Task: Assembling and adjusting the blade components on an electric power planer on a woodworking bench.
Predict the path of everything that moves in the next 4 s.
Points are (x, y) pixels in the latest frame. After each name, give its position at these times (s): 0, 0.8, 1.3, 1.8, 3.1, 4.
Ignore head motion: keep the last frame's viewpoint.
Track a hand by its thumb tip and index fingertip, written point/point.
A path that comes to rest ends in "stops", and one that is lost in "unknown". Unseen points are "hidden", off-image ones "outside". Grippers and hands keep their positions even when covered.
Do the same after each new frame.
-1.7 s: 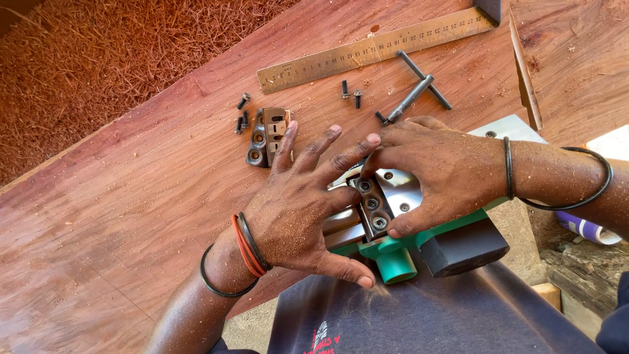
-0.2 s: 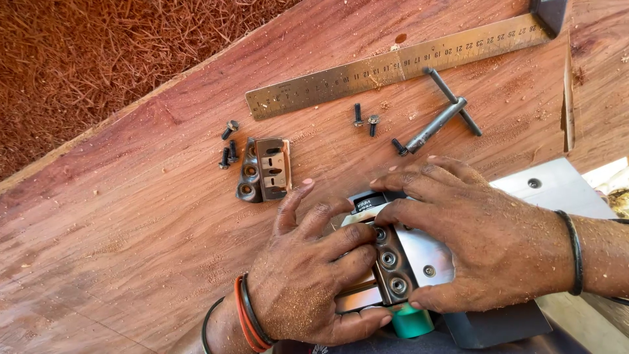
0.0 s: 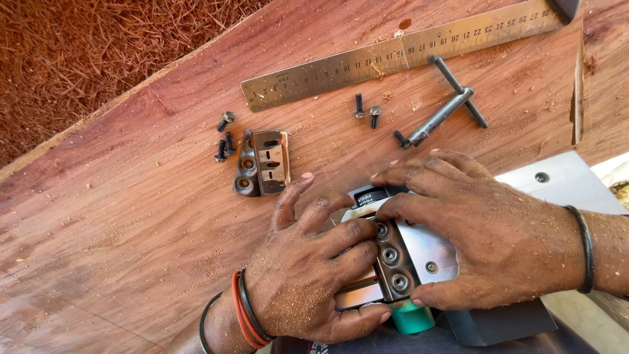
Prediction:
black hex bolt: (401, 139) (401, 139) (401, 139) (401, 139) (403, 226) hidden
left hand: (384, 314)/(374, 257) (399, 313)/(380, 251) (404, 306)/(378, 252) (403, 304)/(384, 244) (397, 310)/(381, 247) (394, 309)/(380, 243)
right hand: (419, 299)/(388, 212) (419, 301)/(383, 212) (418, 301)/(387, 215) (417, 300)/(388, 214) (425, 229)/(407, 203) (427, 304)/(407, 293)

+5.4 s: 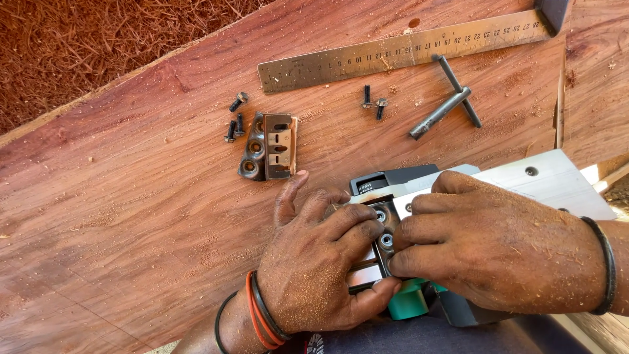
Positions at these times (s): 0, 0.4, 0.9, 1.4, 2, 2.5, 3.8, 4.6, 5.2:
right hand: (428, 282)/(402, 273) (426, 278)/(404, 266) (426, 281)/(411, 266) (435, 283)/(401, 269) (434, 278)/(404, 253) (445, 284)/(410, 265) (440, 284)/(412, 265) (430, 273)/(414, 256) (427, 275)/(407, 259)

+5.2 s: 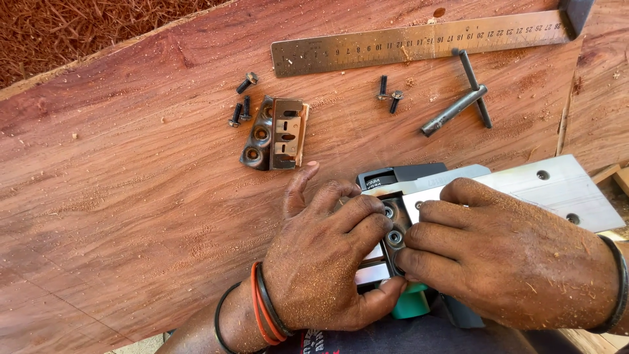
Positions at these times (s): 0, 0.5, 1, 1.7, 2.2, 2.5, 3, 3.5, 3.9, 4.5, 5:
green and silver electric planer: (439, 237) (438, 237) (440, 237) (441, 238) (443, 238) (442, 238) (443, 238) (446, 243) (448, 245) stops
right hand: (434, 277)/(414, 260) (430, 273)/(418, 253) (412, 282)/(418, 259) (425, 281)/(430, 257) (405, 281)/(430, 257) (405, 282)/(433, 254) (410, 279)/(420, 252) (411, 284)/(424, 253) (414, 281)/(420, 254) (412, 286)/(421, 259) (404, 274)/(420, 244)

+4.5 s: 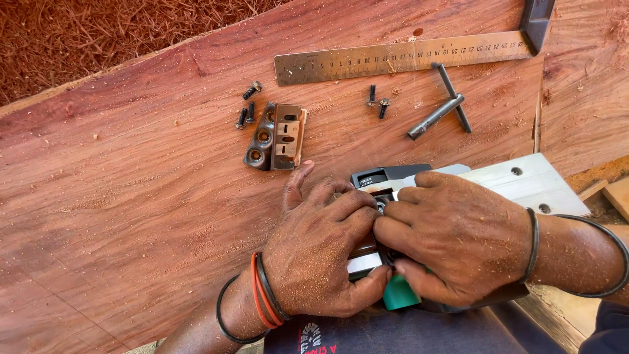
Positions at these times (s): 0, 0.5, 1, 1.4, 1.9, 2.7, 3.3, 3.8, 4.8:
green and silver electric planer: (429, 232) (427, 232) (436, 223) (441, 225) (432, 223) (432, 223) (431, 224) (434, 225) (435, 233)
black hex bolt: (371, 95) (371, 95) (375, 111) (378, 125) (382, 145) hidden hidden (384, 216) (383, 208)
left hand: (386, 274)/(376, 220) (384, 272)/(376, 218) (393, 276)/(385, 214) (403, 281)/(380, 200) (399, 281)/(384, 213) (402, 288)/(370, 195) (396, 279)/(369, 194) (392, 296)/(363, 190) (397, 314)/(391, 245)
right hand: (396, 271)/(403, 246) (388, 260)/(401, 233) (385, 121)/(383, 107) (384, 115)/(384, 106) (402, 169)/(398, 142) (429, 235)/(394, 200) (417, 234)/(385, 212) (418, 231)/(382, 206) (397, 223)/(391, 200)

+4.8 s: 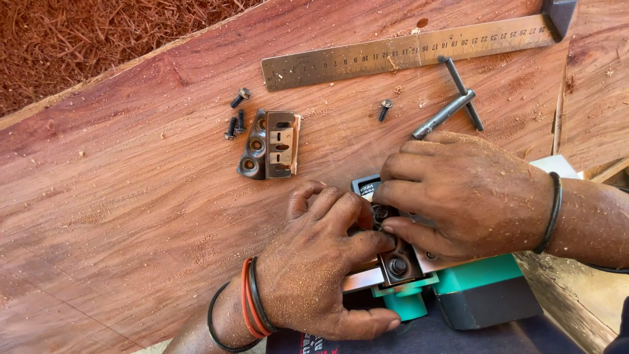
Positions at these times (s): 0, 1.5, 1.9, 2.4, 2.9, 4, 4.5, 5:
green and silver electric planer: (433, 244) (435, 242) (435, 241) (432, 240) (433, 241) (435, 235) stops
left hand: (389, 330)/(387, 256) (380, 327)/(385, 249) (378, 324)/(388, 247) (376, 324)/(386, 247) (376, 324)/(389, 248) (373, 319)/(390, 245) stops

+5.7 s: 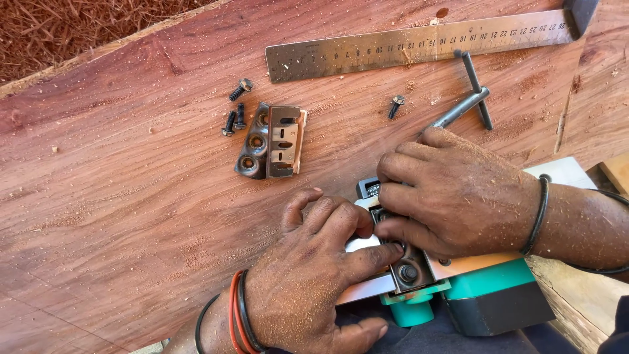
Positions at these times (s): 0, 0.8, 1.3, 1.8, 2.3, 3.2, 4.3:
green and silver electric planer: (443, 245) (441, 244) (441, 245) (443, 248) (457, 231) (522, 264) (489, 260)
dark three-hole blade clamp plate: (397, 246) (393, 243) (393, 243) (394, 244) (410, 246) stops
left hand: (375, 333)/(396, 264) (372, 333)/(394, 259) (372, 333)/(393, 259) (373, 336)/(397, 255) (384, 303)/(364, 207) outside/(499, 328) outside/(484, 331)
right hand: (393, 236)/(391, 210) (388, 233)/(386, 212) (396, 238)/(385, 213) (398, 246)/(404, 197) (545, 262)/(508, 156) (532, 240)/(571, 181) (500, 240)/(530, 183)

